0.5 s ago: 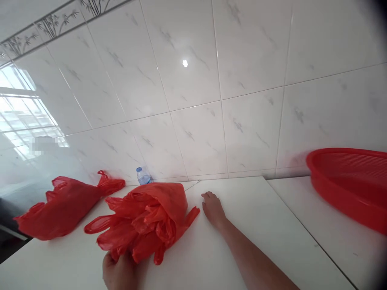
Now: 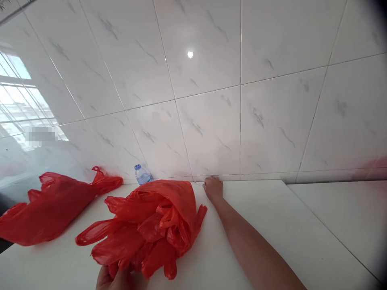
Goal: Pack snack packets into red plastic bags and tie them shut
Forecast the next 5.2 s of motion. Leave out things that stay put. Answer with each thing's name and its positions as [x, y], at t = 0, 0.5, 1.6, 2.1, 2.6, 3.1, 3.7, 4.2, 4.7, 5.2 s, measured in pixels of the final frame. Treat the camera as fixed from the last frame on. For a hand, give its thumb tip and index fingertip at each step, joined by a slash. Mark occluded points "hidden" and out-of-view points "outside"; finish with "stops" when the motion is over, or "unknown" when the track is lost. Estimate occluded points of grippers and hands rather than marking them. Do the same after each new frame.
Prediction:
bundle of red plastic bags: hidden [153, 224] hidden hidden hidden [190, 207] [195, 195] [198, 194] [196, 191] [201, 207]
single red plastic bag: hidden hidden hidden hidden hidden hidden hidden [213, 237] outside [279, 289]
right hand: [205, 184]/[206, 185] [210, 182]/[212, 187] outside outside outside [211, 250]/[216, 226] [219, 222]/[213, 220] [225, 271]/[213, 266] outside [343, 287]/outside

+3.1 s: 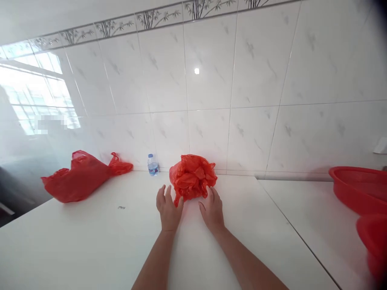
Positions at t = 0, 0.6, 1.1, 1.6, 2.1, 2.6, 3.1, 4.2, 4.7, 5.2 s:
bundle of red plastic bags: [193, 176] [195, 172] [197, 172] [196, 170] [200, 172] stops
single red plastic bag: hidden hidden [205, 191] [222, 219] [237, 218] [235, 215] [233, 220] [253, 244] [234, 214] [231, 220]
left hand: [182, 198]/[173, 186] [198, 190]/[201, 176] [201, 185]/[202, 177] [204, 187]/[200, 176] [212, 221]/[219, 212] [201, 211]/[196, 217] [227, 233]/[227, 222] [231, 237]/[232, 231] [200, 211]/[199, 208] [213, 233]/[224, 227]
right hand: [203, 201]/[207, 186] [209, 188]/[205, 188] [210, 206]/[204, 204] [244, 250]/[244, 257] [266, 212]/[269, 221] [289, 207]/[289, 212] [235, 235]/[229, 224] [231, 277]/[234, 278] [259, 227]/[256, 225] unknown

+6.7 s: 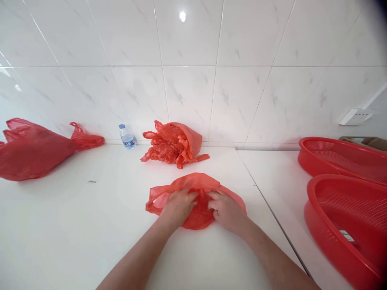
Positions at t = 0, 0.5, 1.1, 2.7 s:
single red plastic bag: [197, 200] [207, 213] [207, 212] [198, 196]
left hand: [194, 201]/[198, 201] [194, 227]/[204, 204] [199, 206]/[203, 192] [194, 201]/[200, 197]
right hand: [220, 209]/[211, 213] [214, 195]/[209, 188] [218, 190]/[220, 188] [377, 278]/[373, 257]

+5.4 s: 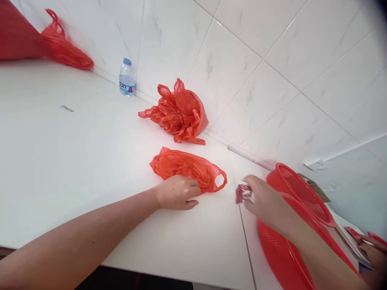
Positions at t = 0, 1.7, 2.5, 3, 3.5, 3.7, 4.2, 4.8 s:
single red plastic bag: [189, 168] [185, 158] [181, 162] [187, 163] [187, 158] [187, 158] [187, 158] [184, 162]
small red, white and yellow snack packets: [243, 193] [177, 161] [177, 161] [177, 161] [177, 161] [177, 161] [186, 161] [197, 160]
red snack pack with white label: hidden hidden [202, 168] [192, 169] [189, 157] [191, 158] [199, 161] [207, 159]
left hand: [195, 200]/[192, 198] [187, 190]/[187, 190] [189, 195]/[189, 197] [190, 195]/[193, 194] [185, 174]/[187, 164] [183, 170]/[183, 158] [181, 164]/[188, 159] [182, 154]/[182, 153]

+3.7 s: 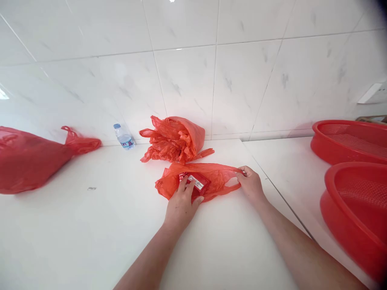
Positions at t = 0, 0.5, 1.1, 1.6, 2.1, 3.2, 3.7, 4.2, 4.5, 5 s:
single red plastic bag: [198, 181] [198, 181] [196, 189] [198, 188] [198, 188] [198, 188] [203, 184] [203, 186] [202, 193] [197, 198]
small red, white and yellow snack packets: [183, 177] [188, 181] [195, 187] [192, 187] [194, 188] [193, 194] [193, 194] [193, 194] hidden hidden
red snack pack with white label: [198, 183] [206, 184] [206, 184] [207, 182] [207, 182] [207, 182] [207, 182] [207, 182] hidden hidden
left hand: [199, 197]/[195, 182] [195, 190]/[200, 181] [189, 181]/[190, 179] [181, 180]/[183, 182] [184, 182]/[186, 179] [160, 180]/[147, 168] [159, 179]/[160, 178] [188, 200]/[186, 180] [169, 182]/[170, 181] [170, 181]/[177, 183]
right hand: [236, 172]/[236, 175] [231, 176]/[228, 173] [233, 172]/[231, 173] [235, 170]/[233, 174] [234, 170]/[233, 175] [249, 171]/[235, 180] [251, 165]/[250, 165] [232, 178]/[226, 163] [258, 158]/[250, 165] [227, 181]/[218, 173]

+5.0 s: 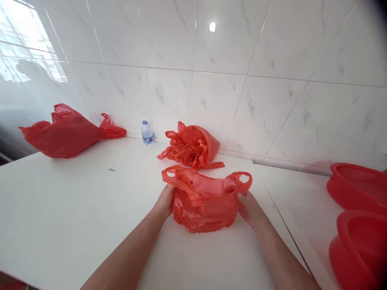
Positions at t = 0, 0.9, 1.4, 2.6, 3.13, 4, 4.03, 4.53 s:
single red plastic bag: [204, 201] [203, 219] [208, 227] [212, 226] [214, 225] [213, 202] [213, 202] [208, 202]
left hand: [184, 180]/[189, 183] [191, 182]/[190, 188] [200, 198]/[202, 193] [197, 203]/[207, 188] [199, 204]/[208, 197] [180, 185]/[186, 182] [180, 185]/[185, 182] [181, 185]/[182, 180]
right hand: [237, 193]/[228, 184] [212, 193]/[212, 178] [208, 197]/[210, 196] [218, 206]/[215, 195] [223, 202]/[216, 195] [256, 182]/[255, 189] [255, 182]/[254, 189] [226, 197]/[226, 199]

